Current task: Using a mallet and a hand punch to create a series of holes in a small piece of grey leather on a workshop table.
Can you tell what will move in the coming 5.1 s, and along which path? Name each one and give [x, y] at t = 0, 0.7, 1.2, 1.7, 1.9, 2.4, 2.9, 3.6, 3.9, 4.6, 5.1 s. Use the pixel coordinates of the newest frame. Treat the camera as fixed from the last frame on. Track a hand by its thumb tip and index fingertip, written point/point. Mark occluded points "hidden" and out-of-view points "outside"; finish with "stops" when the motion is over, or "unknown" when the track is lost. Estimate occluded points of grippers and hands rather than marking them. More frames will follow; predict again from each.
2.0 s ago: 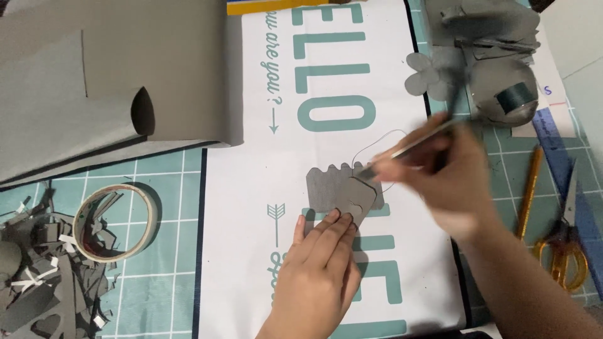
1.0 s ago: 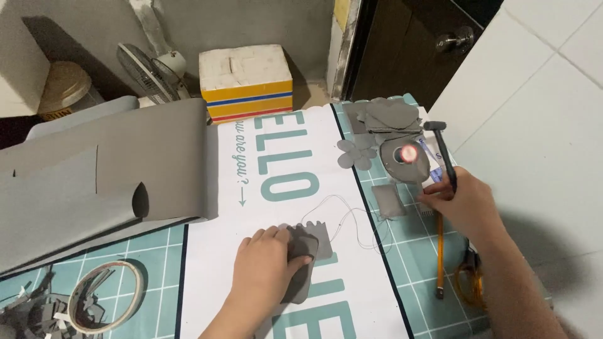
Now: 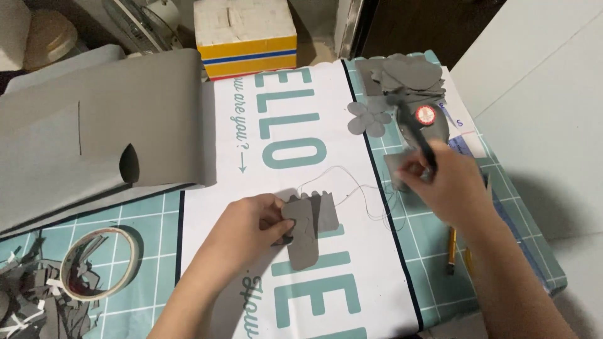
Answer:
black mallet: [415, 132] [371, 144] [364, 166] [401, 188] [383, 159] [345, 159] [344, 161] [340, 161] [340, 162] [341, 163] [340, 178]
rounded grey leather strip: [301, 235] [299, 233] [299, 237] [297, 232] [301, 231] [301, 223] [294, 216] stops
needle with dark thread: [369, 196] [379, 190] [380, 194] [401, 232] [361, 213] [307, 212] [303, 218] stops
left hand: [288, 226]/[284, 228] [286, 223]/[281, 228] [288, 225]/[281, 233] [283, 220]/[283, 228] [287, 216]/[288, 229] [294, 256]/[290, 233] [305, 256]/[299, 237] [307, 250]/[297, 235] [310, 249]/[297, 234] [308, 247]/[297, 235] [303, 251]/[298, 234]
right hand: [398, 179]/[413, 176] [395, 182]/[394, 179] [398, 186]/[401, 190] [411, 240]/[431, 221] [372, 229]/[402, 210] [309, 208]/[319, 205] [310, 215]/[337, 211] [307, 215]/[331, 213] [307, 214]/[333, 210] [307, 216]/[331, 209] [304, 217]/[318, 228]

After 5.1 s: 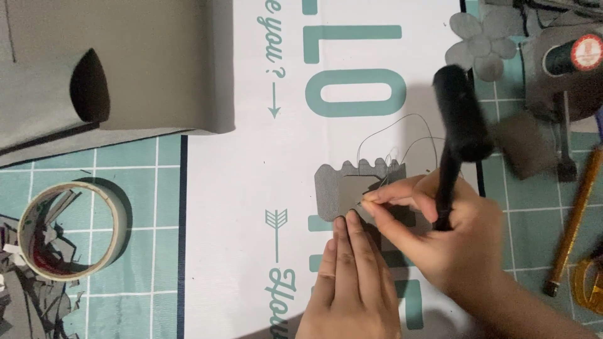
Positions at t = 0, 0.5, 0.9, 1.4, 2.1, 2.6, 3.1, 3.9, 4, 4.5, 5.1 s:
black mallet: [454, 151] [428, 163] [429, 177] [450, 246] [446, 255] [444, 257] [454, 257] [484, 215] [480, 217] [439, 272] [426, 266]
rounded grey leather strip: [358, 201] [365, 247] [372, 245] [368, 243] [365, 242] [367, 244] [366, 246] [359, 266] [355, 272] [350, 244] [349, 244]
needle with dark thread: [363, 202] [371, 208] [379, 209] [373, 213] [370, 211] [369, 214] [372, 215] [362, 234] [362, 239] [360, 216] [355, 215]
left hand: [377, 265]/[364, 229] [367, 222]/[367, 214] [366, 221]/[370, 224] [359, 220]/[360, 221] [356, 219]/[363, 221] [354, 219]/[359, 219] [356, 221]/[361, 222] [351, 246]/[352, 249] [347, 252]/[346, 255] [349, 222]/[347, 218] [344, 221]/[346, 219]
right hand: [374, 202]/[399, 225] [373, 215]/[422, 233] [399, 241]/[435, 232] [472, 289]/[465, 245] [467, 290]/[467, 253] [465, 295]/[458, 253] [473, 300]/[473, 259] [445, 266]/[473, 283] [444, 270]/[472, 285] [463, 315]/[447, 269] [465, 314]/[457, 270]

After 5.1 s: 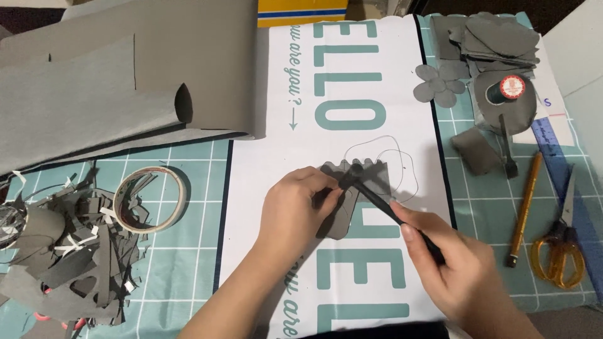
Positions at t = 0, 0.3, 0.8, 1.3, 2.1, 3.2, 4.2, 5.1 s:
black mallet: [386, 209] [397, 206] [383, 209] [394, 212] [448, 127] [481, 138] [432, 141] [475, 170]
rounded grey leather strip: [339, 209] [340, 209] [340, 209] [340, 212] [351, 201] [355, 180] [353, 178] [358, 224]
needle with dark thread: [343, 188] [343, 189] [343, 188] [344, 191] [363, 175] [368, 175] [356, 186] [407, 213]
left hand: [336, 192]/[337, 191] [336, 193]/[337, 193] [335, 192]/[336, 194] [336, 192]/[337, 194] [339, 182]/[328, 163] [346, 186]/[349, 178] [340, 186]/[340, 177] [347, 237]/[345, 220]
right hand: [413, 239]/[405, 208] [415, 242]/[406, 210] [411, 244]/[402, 212] [409, 241]/[398, 212] [370, 178]/[407, 180] [378, 180]/[417, 180] [365, 195]/[405, 199] [421, 220]/[447, 222]

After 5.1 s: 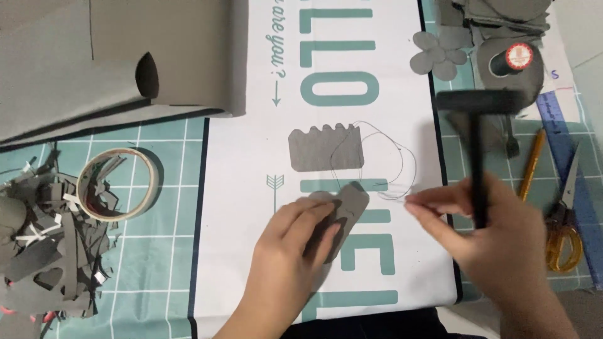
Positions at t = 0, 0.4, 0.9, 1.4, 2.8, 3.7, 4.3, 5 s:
black mallet: [477, 151] [403, 150] [404, 130] [405, 121] [302, 142] [325, 139] [393, 228] [396, 234]
rounded grey leather strip: [345, 212] [340, 208] [339, 203] [339, 202] [336, 219] [340, 226] stops
needle with dark thread: [399, 198] [351, 206] [348, 200] [349, 195] [339, 196] [340, 207] stops
left hand: [332, 226]/[330, 207] [339, 253]/[341, 232] [342, 253]/[343, 226] [342, 251]/[344, 223] [328, 233]/[332, 216] [337, 209]/[335, 206] stops
right hand: [414, 206]/[443, 209] [362, 208]/[387, 202] [356, 201]/[402, 193] [358, 200]/[402, 183] [339, 209]/[347, 176] [342, 224]/[361, 172] [418, 257]/[409, 220] [420, 260]/[404, 226]

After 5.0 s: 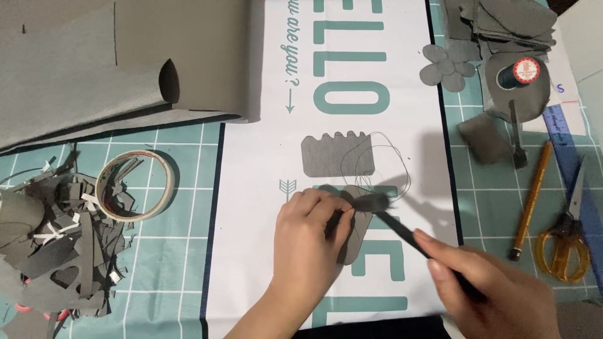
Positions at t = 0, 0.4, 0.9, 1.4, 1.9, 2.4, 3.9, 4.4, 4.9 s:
black mallet: [410, 237] [401, 241] [410, 237] [403, 237] [412, 239] [398, 233] [406, 138] [431, 126] [432, 130]
rounded grey leather strip: [354, 231] [353, 232] [353, 229] [353, 229] [354, 232] [354, 230] [355, 210] stops
needle with dark thread: [353, 207] [352, 208] [357, 205] [355, 205] [357, 208] [353, 206] [358, 197] [370, 185] [359, 192]
left hand: [346, 212]/[347, 209] [344, 212]/[346, 208] [349, 211]/[349, 208] [350, 210]/[350, 208] [350, 210]/[350, 210] [350, 211]/[349, 210] [343, 234]/[351, 216] [335, 236]/[348, 214] [340, 233]/[350, 214]
right hand: [433, 264]/[418, 230] [429, 267]/[414, 234] [434, 265]/[421, 232] [431, 267]/[417, 234] [436, 266]/[420, 233] [433, 265]/[415, 232] [363, 195]/[400, 194] [376, 184]/[414, 178] [368, 195]/[408, 185]

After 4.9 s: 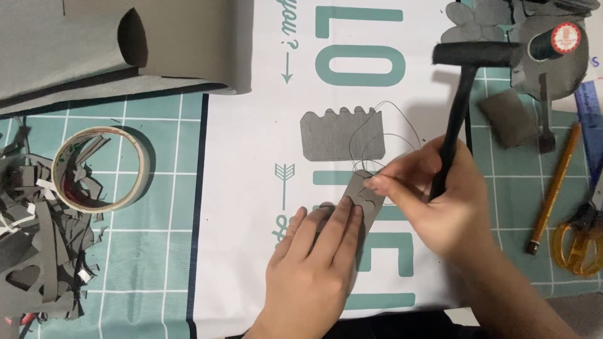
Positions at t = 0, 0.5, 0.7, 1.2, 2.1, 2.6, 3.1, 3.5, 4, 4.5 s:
black mallet: [459, 108] [452, 111] [451, 112] [448, 112] [391, 127] [382, 135] [436, 174] [423, 216] [435, 232] [418, 225]
rounded grey leather strip: [364, 200] [363, 200] [362, 201] [362, 201] [365, 213] [365, 222] [373, 212] [370, 220] stops
needle with dark thread: [366, 181] [364, 184] [364, 184] [364, 186] [359, 190] [359, 195] [374, 197] [368, 201] stops
left hand: [345, 230]/[356, 208] [344, 229]/[356, 206] [346, 229]/[356, 207] [348, 226]/[355, 208] [345, 223]/[351, 209] [360, 199]/[355, 202] stops
right hand: [376, 183]/[425, 174] [374, 183]/[425, 174] [373, 183]/[425, 175] [372, 183]/[420, 176] [364, 195]/[390, 183] [363, 202]/[395, 192] [432, 227]/[451, 205] [460, 255]/[450, 216] [468, 264]/[458, 229] [462, 264]/[448, 228]

